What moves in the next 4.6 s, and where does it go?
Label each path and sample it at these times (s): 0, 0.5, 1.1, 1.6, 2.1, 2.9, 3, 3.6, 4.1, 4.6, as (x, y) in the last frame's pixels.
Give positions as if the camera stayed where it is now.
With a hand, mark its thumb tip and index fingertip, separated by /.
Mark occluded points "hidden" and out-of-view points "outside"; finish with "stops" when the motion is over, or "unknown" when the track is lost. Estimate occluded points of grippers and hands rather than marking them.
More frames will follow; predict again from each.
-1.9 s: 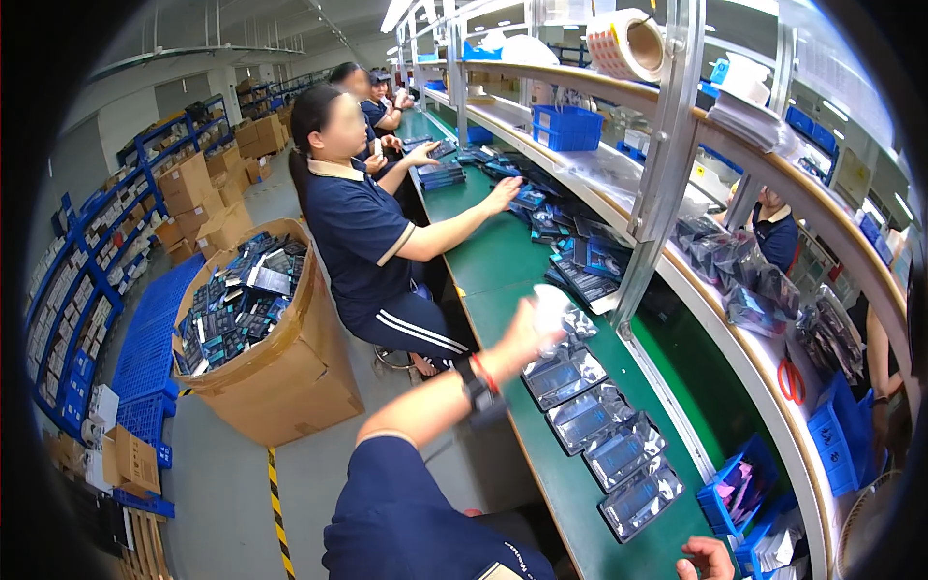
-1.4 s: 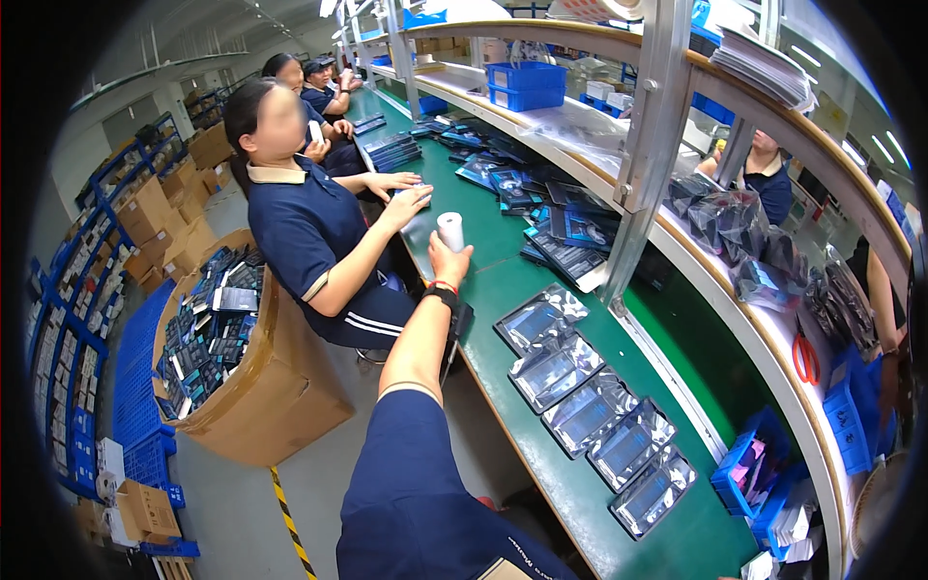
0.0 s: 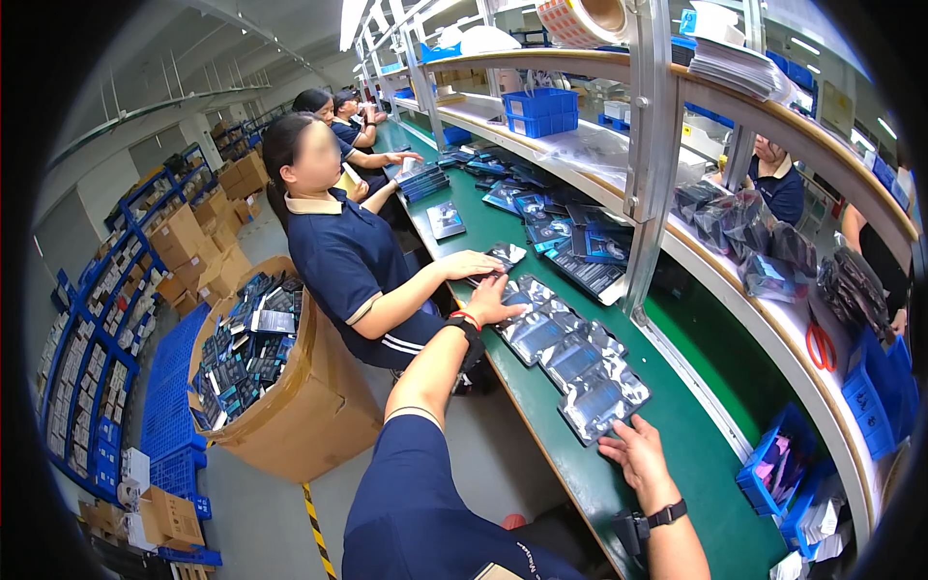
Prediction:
tray with silver bagged part: (521, 299) (499, 285) stops
tray with silver bagged part: (539, 331) (527, 308) stops
tray with silver bagged part: (577, 357) (566, 336) stops
tray with silver bagged part: (603, 400) (592, 377) stops
black plastic tray: hidden hidden outside outside (716, 524) (626, 434) stops
black plastic tray: hidden hidden hidden hidden hidden (702, 555) (701, 549) (671, 492) (671, 474) (671, 474)
black plastic tray: hidden hidden hidden hidden hidden hidden hidden (739, 576) (718, 556) (683, 511)
left hand: (527, 312)/(506, 274) (559, 358)/(551, 335) (695, 548)/(709, 535) (659, 561)/(667, 554) (703, 532)/(701, 526) (702, 527)/(686, 523) (710, 541)/(688, 536) (678, 510)/(668, 503) (721, 563)/(706, 557) (697, 528)/(687, 521)
right hand: (616, 424)/(633, 414) (686, 521)/(699, 495) unknown

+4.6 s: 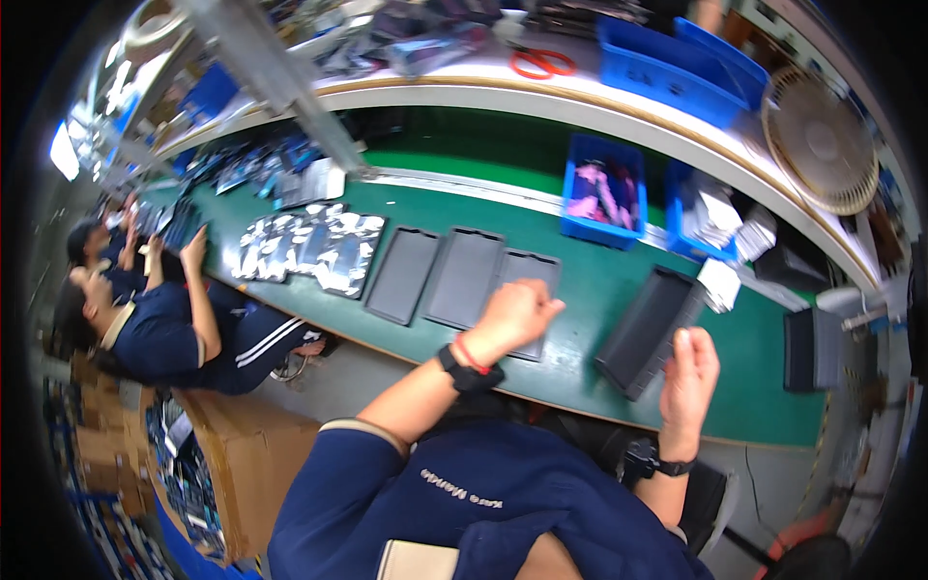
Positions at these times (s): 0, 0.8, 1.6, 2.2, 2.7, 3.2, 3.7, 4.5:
black plastic tray: (523, 302) (397, 281) stops
black plastic tray: (648, 332) (582, 324) (438, 295) stops
black plastic tray: hidden (679, 342) (611, 326) (611, 326) (622, 333) (627, 333) (599, 330) (503, 291)
black plastic tray: hidden hidden (680, 353) (664, 337) (670, 357) (686, 380) (652, 369) (541, 312)
black plastic tray: hidden hidden hidden (718, 377) (715, 373) (728, 381) (700, 363) (639, 326)
left hand: (559, 306)/(543, 306) (610, 329)/(588, 333) (677, 366)/(658, 368) (671, 390)/(667, 373) (661, 418)/(685, 378) (666, 416)/(685, 365) (630, 431)/(655, 371) (519, 369)/(535, 309)
right hand: (678, 330)/(676, 342) (708, 343)/(701, 350) (697, 367)/(688, 368) (744, 384)/(737, 381) (723, 395)/(736, 378) (722, 403)/(746, 391) (645, 439)/(688, 377) (706, 353)/(740, 328)

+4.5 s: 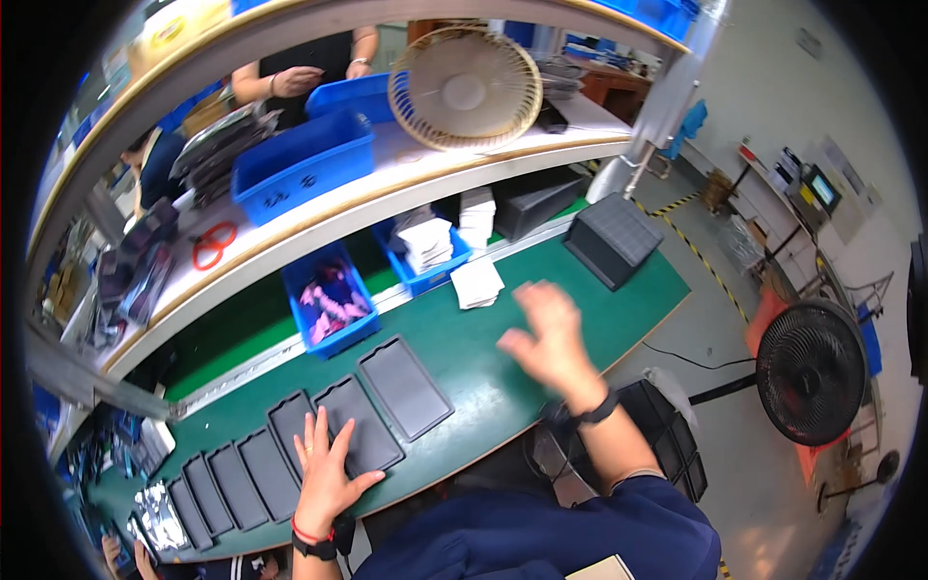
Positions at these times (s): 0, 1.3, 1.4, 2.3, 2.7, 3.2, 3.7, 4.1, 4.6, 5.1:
black plastic tray: hidden (548, 324) (538, 328) (489, 340) (454, 376) (411, 385) stops
black plastic tray: hidden hidden hidden (558, 321) (538, 339) (533, 347) (502, 358) (502, 358) (523, 360) (475, 368)
black plastic tray: hidden hidden hidden hidden hidden (565, 347) (559, 339) (574, 348) (576, 348) (528, 354)
black plastic tray: hidden hidden hidden hidden hidden hidden (580, 340) (615, 341) (601, 331) (566, 326)
left hand: (382, 478)/(355, 427) (546, 359)/(532, 353) (540, 365)/(526, 354) (507, 359)/(478, 334) (490, 370)/(481, 355) (556, 351)/(541, 373) (579, 342)/(571, 364) (578, 371)/(571, 359) (569, 417)/(574, 370) (531, 422)/(525, 383)
right hand: (514, 345)/(525, 301) (602, 261)/(613, 245) (596, 263)/(608, 248) (578, 326)/(580, 329) (560, 342)/(559, 350) (573, 349)/(573, 357) (579, 347)/(578, 355) (640, 335)/(634, 341) (606, 351)/(615, 326) (587, 331)/(593, 306)

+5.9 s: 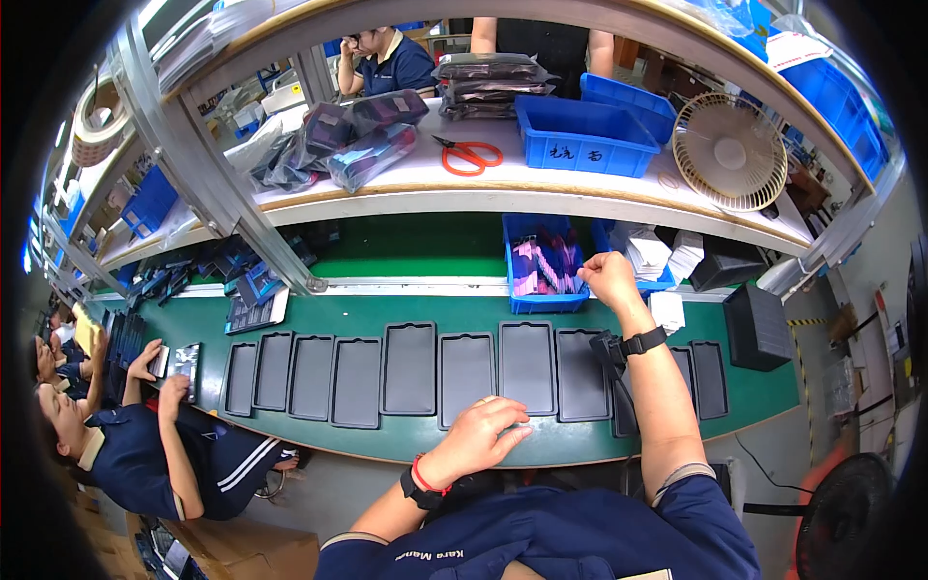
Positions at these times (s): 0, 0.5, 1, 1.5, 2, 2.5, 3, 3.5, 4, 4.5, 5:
pink adhesive sheet: hidden hidden hidden hidden (290, 393) (248, 379) (238, 379) stops
left hand: (526, 432)/(524, 422) (534, 435)/(528, 425) (526, 422)/(521, 416) (454, 343)/(484, 341) (313, 409)/(310, 395) (255, 449)/(260, 441) (257, 419)/(264, 419) (280, 412)/(287, 413) (322, 402)/(325, 402) (365, 396)/(362, 388) (410, 380)/(406, 367)
right hand: (579, 274)/(585, 273) (594, 273)/(602, 260) (600, 242)/(603, 231) (476, 373)/(465, 360) (288, 393)/(292, 369) (239, 362)/(240, 349) (278, 358)/(280, 344) (306, 376)/(303, 358) (350, 388)/(350, 359) (378, 371)/(386, 366) (426, 356)/(437, 356)

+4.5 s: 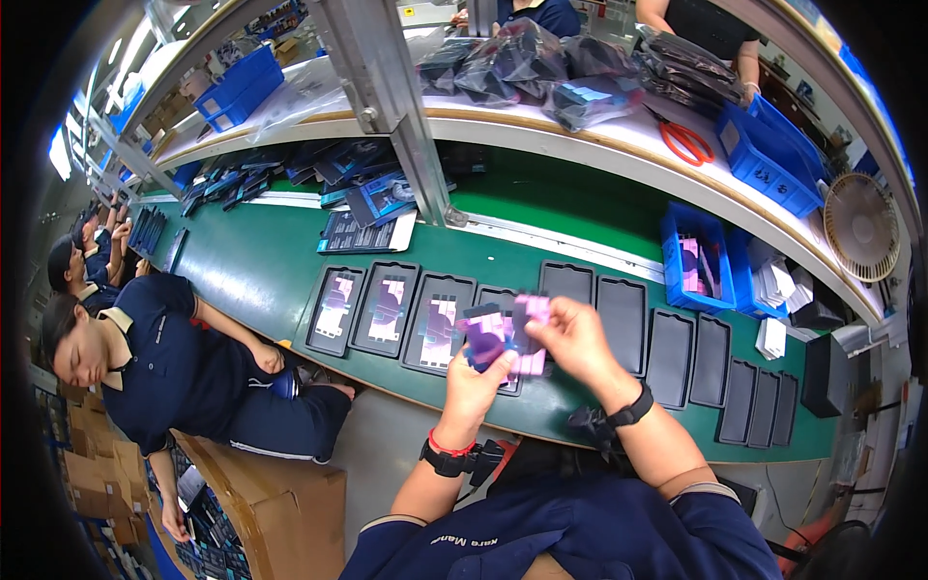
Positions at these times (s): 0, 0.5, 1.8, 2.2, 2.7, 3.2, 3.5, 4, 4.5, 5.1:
pink adhesive sheet: (531, 333) hidden (550, 313) stops
pink adhesive sheet: hidden (578, 327) (609, 330) stops
pink adhesive sheet: hidden hidden (684, 351) (671, 355) (655, 361) stops
pink adhesive sheet: hidden hidden hidden hidden hidden hidden hidden (739, 287) (776, 411) (776, 412)
left hand: (509, 353)/(505, 344) (563, 345)/(560, 330) (678, 360)/(677, 347) (695, 366)/(692, 353) (731, 412)/(731, 405) (700, 277)/(685, 269) (693, 266)/(680, 265) (721, 289)/(717, 291) (735, 392)/(735, 390) (711, 388)/(710, 386)
right hand: (527, 329)/(536, 324) (580, 322)/(590, 325) (688, 351)/(689, 355) (708, 361)/(711, 360) (744, 398)/(747, 396) (768, 413)/(789, 413) (755, 414)/(774, 416) (771, 404)/(780, 393) (765, 414)/(781, 408) (758, 334)/(771, 329)

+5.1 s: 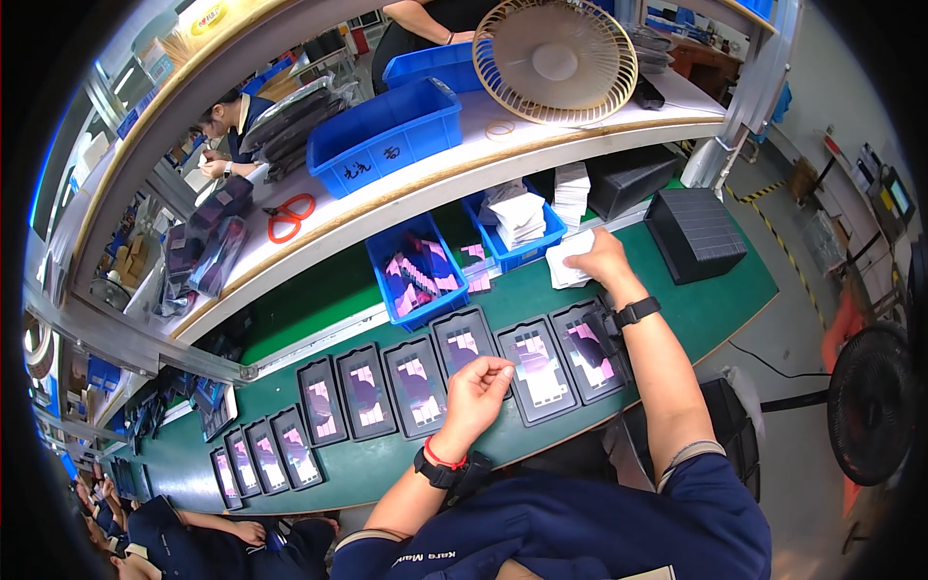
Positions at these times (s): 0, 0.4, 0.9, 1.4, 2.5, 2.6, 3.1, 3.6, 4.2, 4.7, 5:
bunch of white packets: (571, 260) (565, 276) (338, 419) (280, 533) (272, 504) (271, 501) (274, 492) (279, 486) (297, 456) (321, 432) (322, 429)
white packet: hidden hidden (366, 390) (235, 470) (228, 490) stops
white packet: hidden hidden hidden hidden (274, 494) (273, 488) (265, 465) stops
white packet: hidden hidden hidden hidden hidden hidden hidden hidden hidden (368, 397) (388, 384)
left hand: (510, 372)/(511, 368) (517, 364)/(515, 348) (349, 415)/(350, 390) (284, 526)/(278, 518) (275, 498)/(272, 487) (271, 497)/(269, 484) (278, 484)/(276, 473) (286, 479)/(281, 468) (304, 450)/(305, 437) (333, 428)/(333, 412) (332, 423)/(332, 410)
right hand: (567, 263)/(587, 242) (563, 273)/(561, 255) (372, 374)/(370, 371) (235, 462)/(231, 453) (274, 484)/(283, 477) (275, 474)/(282, 472) (280, 468)/(285, 461) (304, 441)/(310, 431) (334, 393)/(341, 375) (362, 390)/(372, 391) (382, 374)/(395, 369)

